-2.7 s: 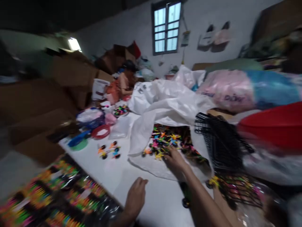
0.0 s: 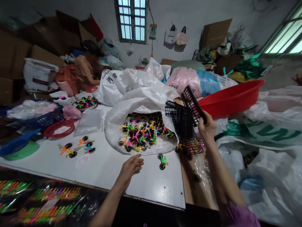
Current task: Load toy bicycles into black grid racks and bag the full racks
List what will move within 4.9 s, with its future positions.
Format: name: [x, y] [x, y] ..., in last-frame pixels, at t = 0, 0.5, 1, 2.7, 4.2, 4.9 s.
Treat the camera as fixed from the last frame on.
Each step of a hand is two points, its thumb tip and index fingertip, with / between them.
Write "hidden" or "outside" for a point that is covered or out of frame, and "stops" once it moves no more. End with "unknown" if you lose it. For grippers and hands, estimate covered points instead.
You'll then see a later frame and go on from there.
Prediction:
black grid rack: [193, 105] [137, 175] [147, 167] [144, 168] [146, 173] [148, 173]
green and blue toy bicycle: hidden [151, 138] [137, 157] [121, 164] [124, 165] [124, 165]
pink and green toy bicycle: hidden hidden hidden [127, 175] [123, 182] hidden
pink and orange toy bicycle: hidden hidden hidden hidden [138, 157] [132, 163]
left hand: [137, 156]/[141, 153] [117, 173]/[117, 164] [134, 187]/[132, 178] [125, 187]/[126, 175] [113, 181]/[114, 169] [131, 170]/[127, 176]
right hand: [200, 120]/[199, 112] [147, 152]/[146, 149] [138, 159]/[138, 158] [128, 180]/[125, 179] [138, 165]/[137, 163] [133, 171]/[132, 171]

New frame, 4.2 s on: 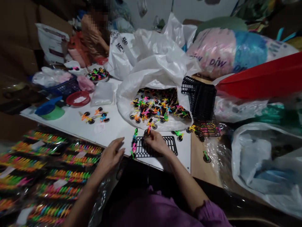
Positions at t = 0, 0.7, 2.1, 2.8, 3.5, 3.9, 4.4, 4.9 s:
pink and green toy bicycle: [134, 150] hidden [134, 154] [136, 151] [135, 150] [135, 151] [134, 152] [130, 144]
pink and orange toy bicycle: [148, 131] [142, 136] [135, 135] stops
yellow toy bicycle: [152, 125] [152, 125] [153, 122] [145, 133] [150, 146] [144, 151] [141, 150] [136, 146]
left hand: [125, 147]/[125, 138] [141, 141]/[137, 145] [140, 142]/[143, 140] [148, 135]/[147, 127] [134, 153]/[136, 147] [139, 157]/[141, 155] [139, 157]/[138, 153] [136, 153]/[140, 151]
right hand: [147, 138]/[146, 137] [143, 143]/[141, 143] [154, 126]/[151, 124] [149, 143]/[150, 142] [143, 149]/[143, 148] [146, 156]/[143, 154] [143, 156]/[140, 156] [137, 154]/[136, 152]

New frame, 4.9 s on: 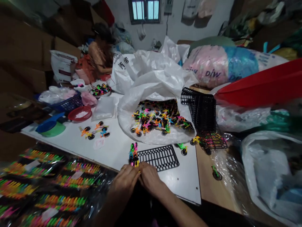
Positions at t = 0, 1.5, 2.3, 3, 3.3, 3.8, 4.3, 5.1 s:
black grid rack: [155, 159] [152, 161] [155, 160] [154, 164] [151, 164] [152, 166] stops
pink and green toy bicycle: [131, 162] [128, 169] [133, 160] [131, 171] [131, 171] [131, 171] hidden hidden
yellow toy bicycle: [137, 164] [132, 168] [135, 170] stops
blue toy bicycle: hidden hidden hidden [152, 158] [153, 143] hidden hidden hidden
pink and yellow toy bicycle: hidden hidden [167, 133] [163, 142] [163, 142] [163, 142] [160, 145] [144, 155]
left hand: [138, 172]/[142, 170] [132, 173]/[134, 165] [134, 172]/[138, 169] [135, 179]/[138, 175] [133, 181]/[136, 178] [132, 184]/[136, 181] [135, 161]/[135, 156] [136, 164]/[137, 158]
right hand: [139, 173]/[137, 170] [138, 173]/[134, 170] [170, 134]/[170, 135] [157, 161]/[157, 161] [156, 141]/[158, 141] [180, 139]/[179, 134] [162, 146]/[158, 143] [148, 163]/[152, 161]

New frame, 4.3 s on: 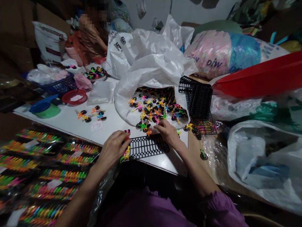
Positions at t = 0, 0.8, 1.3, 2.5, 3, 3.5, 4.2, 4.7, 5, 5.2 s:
pink and yellow toy bicycle: [155, 129] [139, 138] [136, 144] hidden hidden hidden [133, 131] stops
orange toy bicycle: [149, 132] [149, 132] [149, 132] [149, 132] [149, 132] [149, 132] [149, 132] [147, 131] [140, 125] hidden
left hand: [130, 141]/[130, 137] [131, 144]/[132, 140] [143, 144]/[140, 146] [136, 146]/[136, 144] unknown
right hand: [156, 130]/[153, 128] [142, 144]/[146, 143] [139, 150]/[142, 148] [125, 147]/[120, 146] unknown

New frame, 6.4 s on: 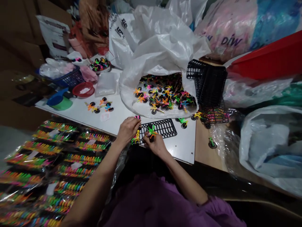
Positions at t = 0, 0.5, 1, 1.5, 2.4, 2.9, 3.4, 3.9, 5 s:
green and orange toy bicycle: [151, 132] [144, 136] [141, 133] [139, 133] hidden hidden hidden hidden hidden
yellow and orange toy bicycle: hidden hidden hidden [156, 108] [146, 119] [145, 124] [146, 121] [149, 124] [148, 132]
left hand: [140, 124]/[141, 123] [143, 143]/[144, 138] [141, 141]/[143, 140] [138, 140]/[141, 137] [146, 123]/[142, 125] [144, 126]/[139, 127] [146, 126]/[143, 128] [152, 132]/[149, 131] [149, 127]/[148, 131]
right hand: [145, 139]/[143, 138] [146, 142]/[143, 140] [143, 142]/[141, 140] [158, 111]/[159, 111] [148, 126]/[147, 125] [145, 130]/[145, 130] [148, 129]/[146, 132] [145, 136]/[147, 137] [145, 149]/[146, 149]

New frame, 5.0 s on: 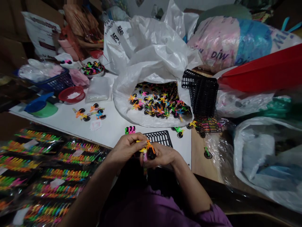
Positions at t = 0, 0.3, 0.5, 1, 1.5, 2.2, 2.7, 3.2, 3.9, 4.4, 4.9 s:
black grid rack: [151, 142] [151, 142] [151, 142] [151, 142] [151, 142] [151, 142] [150, 142] [150, 144] [148, 144] [146, 143] [143, 137]
yellow and orange toy bicycle: [146, 148] [140, 138] [143, 138] [147, 142] [147, 142] [150, 141] [143, 129] [136, 131] [134, 129] [134, 129] [132, 122]
orange and pink toy bicycle: hidden hidden hidden hidden hidden hidden hidden hidden [153, 106] [141, 124] [147, 126]
left hand: [147, 141]/[146, 144] [143, 134]/[142, 136] [146, 135]/[145, 134] [148, 140]/[147, 139] [150, 139]/[146, 138] [151, 135]/[148, 133] [137, 137]/[141, 134] [139, 137]/[140, 136] [134, 136]/[138, 135] [134, 137]/[137, 136] [133, 127]/[134, 127]
right hand: [143, 166]/[143, 164] [143, 147]/[145, 135] [148, 141]/[147, 135] [149, 142]/[146, 140] [151, 142]/[149, 140] [149, 149]/[154, 151] [139, 136]/[139, 135] [138, 140]/[136, 139] [153, 112]/[151, 112] [144, 128]/[147, 126] [144, 134]/[146, 134]

